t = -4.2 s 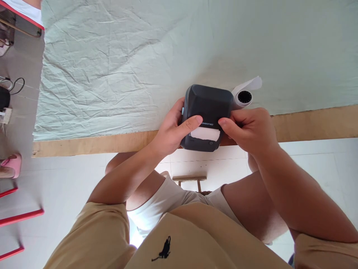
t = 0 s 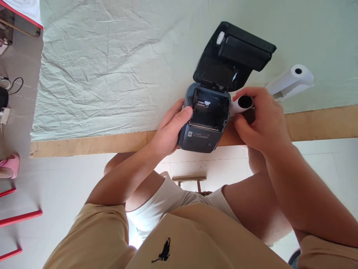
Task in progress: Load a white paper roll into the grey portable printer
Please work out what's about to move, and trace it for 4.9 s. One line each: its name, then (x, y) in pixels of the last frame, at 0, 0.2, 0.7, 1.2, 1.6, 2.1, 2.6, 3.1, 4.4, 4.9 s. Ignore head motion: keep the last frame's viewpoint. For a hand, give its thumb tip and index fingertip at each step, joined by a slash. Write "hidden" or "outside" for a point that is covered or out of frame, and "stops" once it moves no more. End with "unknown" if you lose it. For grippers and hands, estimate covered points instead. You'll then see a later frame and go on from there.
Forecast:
thin white paper roll with wide black core: (241, 105) (242, 102) (239, 106) (257, 103) (217, 103) (207, 108) (207, 112) (206, 119) hidden hidden
left hand: (188, 99)/(197, 113) (187, 99)/(199, 110) (183, 98)/(198, 111) (181, 97)/(198, 111) (184, 99)/(199, 110) (183, 99)/(201, 109) (188, 101)/(201, 111) (194, 117)/(201, 101) (194, 114)/(196, 93) (165, 89)/(198, 104)
right hand: (233, 116)/(232, 97) (233, 114)/(232, 93) (232, 116)/(227, 89) (246, 113)/(253, 87) (219, 111)/(212, 107) (220, 104)/(207, 107) (215, 114)/(205, 112) (206, 129)/(203, 136) (205, 124)/(209, 93) (203, 135)/(215, 87)

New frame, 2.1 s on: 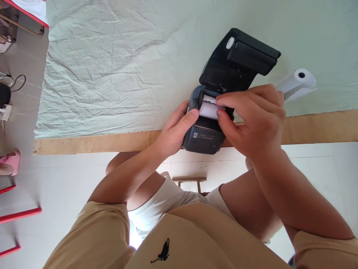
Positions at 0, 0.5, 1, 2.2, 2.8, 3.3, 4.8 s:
grey portable printer: (208, 118) (208, 119) (209, 118) (209, 120) (208, 116) (211, 111) (208, 113)
thin white paper roll with wide black core: (211, 109) (211, 113) (211, 120) hidden hidden (208, 122) (249, 93)
left hand: (188, 100)/(204, 110) (193, 102)/(204, 112) (198, 118)/(205, 102) (198, 115)/(200, 94) (171, 90)/(202, 105) (181, 97)/(206, 103) (187, 94)/(202, 108)
right hand: (224, 106)/(211, 108) (219, 116)/(209, 114) (210, 130)/(207, 137) (208, 125)/(213, 95) (206, 136)/(220, 88) (237, 118)/(249, 94) (230, 107)/(241, 86)

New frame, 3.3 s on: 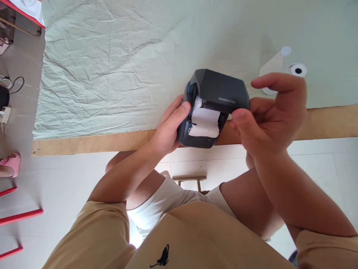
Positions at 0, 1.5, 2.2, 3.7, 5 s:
thin white paper roll with wide black core: (205, 120) (245, 90) stops
thick white paper roll with narrow core: (291, 73) (291, 73) (281, 85) (227, 102) hidden
left hand: (177, 95)/(203, 101) (183, 91)/(199, 106) (189, 98)/(198, 107) (194, 108)/(197, 102) (200, 132)/(190, 86)
right hand: (233, 115)/(245, 91) (228, 105)/(238, 83) (258, 97)/(270, 77) (215, 111)/(210, 94) (247, 113)/(234, 121)

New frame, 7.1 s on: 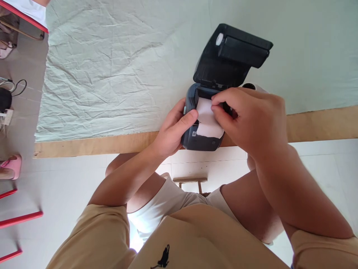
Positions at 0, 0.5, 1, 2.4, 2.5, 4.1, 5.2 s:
thin white paper roll with wide black core: (249, 87) (249, 87) (249, 87) (226, 105) (224, 103) hidden hidden
thick white paper roll with narrow core: (209, 114) (237, 117) hidden (292, 82) stops
left hand: (194, 101)/(202, 106) (193, 96)/(201, 96) (189, 93)/(199, 96) (200, 118)/(201, 95) (200, 117)/(200, 95) (198, 116)/(198, 98) (170, 90)/(195, 113)
right hand: (218, 106)/(218, 113) (221, 125)/(222, 111) unknown

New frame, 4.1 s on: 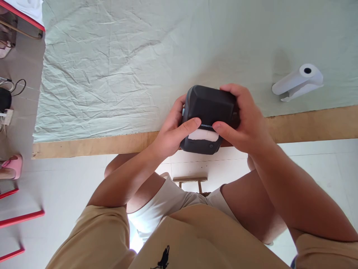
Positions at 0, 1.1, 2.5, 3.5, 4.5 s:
grey portable printer: (208, 120) (205, 116) (203, 112) stops
thick white paper roll with narrow core: (296, 81) (296, 81) (296, 81) (296, 81) (283, 81)
left hand: (197, 116)/(197, 98) (167, 89)/(194, 113) (197, 99)/(196, 103) (195, 101)/(198, 101) (190, 97)/(197, 101)

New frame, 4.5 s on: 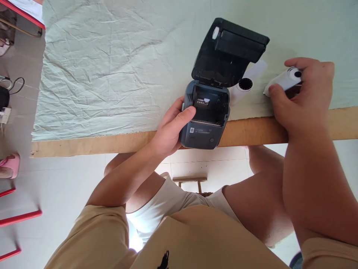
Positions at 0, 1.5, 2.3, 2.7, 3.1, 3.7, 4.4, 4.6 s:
thick white paper roll with narrow core: (285, 81) (208, 117) hidden hidden hidden (209, 111) (213, 124) (316, 56)
left hand: (192, 96)/(199, 101) (208, 122)/(192, 85) (205, 118)/(200, 100) (206, 110)/(201, 103) (180, 87)/(201, 104) (188, 93)/(200, 101) (199, 99)/(204, 108) (196, 93)/(202, 104)
right hand: (264, 97)/(279, 64) (229, 122)/(230, 99) (214, 120)/(236, 126) (209, 121)/(239, 124) (212, 118)/(237, 124) (240, 94)/(259, 106) (211, 97)/(224, 90) (232, 79)/(243, 77)

